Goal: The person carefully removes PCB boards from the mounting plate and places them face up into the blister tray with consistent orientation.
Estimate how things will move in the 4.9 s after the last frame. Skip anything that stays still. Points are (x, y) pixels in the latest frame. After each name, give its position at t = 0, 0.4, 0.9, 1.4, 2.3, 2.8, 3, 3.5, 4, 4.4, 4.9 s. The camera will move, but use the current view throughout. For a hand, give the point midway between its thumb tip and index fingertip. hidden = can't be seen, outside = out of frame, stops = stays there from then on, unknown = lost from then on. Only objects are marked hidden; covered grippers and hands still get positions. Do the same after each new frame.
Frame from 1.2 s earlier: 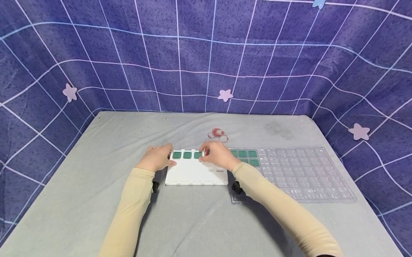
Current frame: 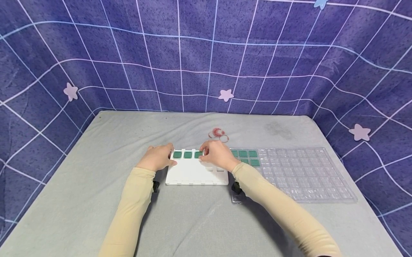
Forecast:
small green square PCB board: (198, 154) (198, 154) (199, 154) (200, 155) (211, 160) (223, 163) (228, 164) (238, 167) (245, 171) stops
right hand: (196, 155) (196, 155) (196, 155) (198, 155) (209, 161) (221, 163) (225, 165) (236, 168) (243, 171) stops

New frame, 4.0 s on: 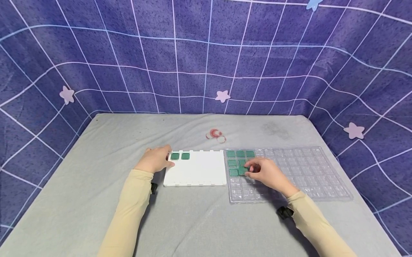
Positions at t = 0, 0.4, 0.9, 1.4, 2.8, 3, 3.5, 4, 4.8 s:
right hand: (241, 171) (242, 172) (242, 173) (242, 172) (232, 163) (227, 160) (210, 154) (194, 152) (184, 156)

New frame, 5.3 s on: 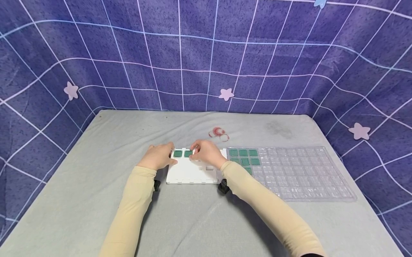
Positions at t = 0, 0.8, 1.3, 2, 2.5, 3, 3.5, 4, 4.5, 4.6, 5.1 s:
small green square PCB board: (188, 153) (188, 154) (189, 153) (191, 152) (193, 153) (195, 154) (199, 156) (206, 157) (216, 160) (218, 160) (230, 163)
right hand: (186, 154) (186, 154) (186, 154) (189, 153) (191, 154) (193, 155) (197, 157) (204, 158) (213, 161) (215, 162) (227, 165)

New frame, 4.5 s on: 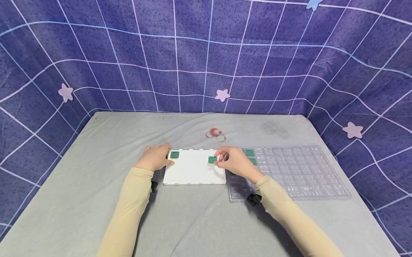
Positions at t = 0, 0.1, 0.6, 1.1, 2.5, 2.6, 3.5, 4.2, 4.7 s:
small green square PCB board: (212, 160) (214, 161) (226, 163) (241, 169) (254, 171) (254, 171) (254, 170) hidden hidden
right hand: (210, 161) (212, 162) (224, 165) (240, 170) (253, 171) (253, 171) (253, 171) (238, 165) (212, 158)

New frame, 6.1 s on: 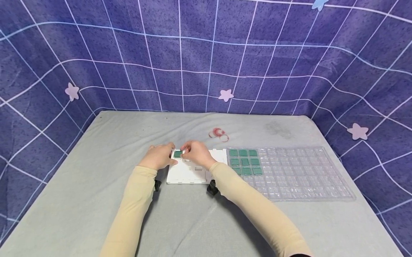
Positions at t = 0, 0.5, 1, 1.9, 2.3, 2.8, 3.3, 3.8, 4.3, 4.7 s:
small green square PCB board: (178, 154) (178, 153) (178, 154) (179, 154) (181, 153) (185, 155) (189, 157) (196, 158) (207, 162) (219, 166)
right hand: (177, 154) (176, 155) (176, 154) (176, 155) (178, 154) (182, 155) (188, 157) (194, 159) (205, 163) (217, 167)

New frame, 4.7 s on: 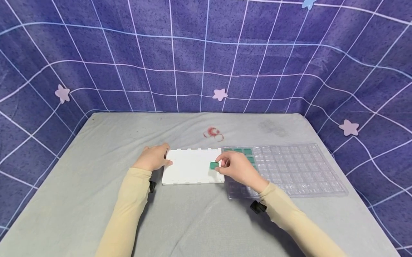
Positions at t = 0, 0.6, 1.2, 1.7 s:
small green square PCB board: (214, 166) (236, 175) (243, 180) (244, 181)
right hand: (212, 167) (234, 175) (241, 180) (243, 181)

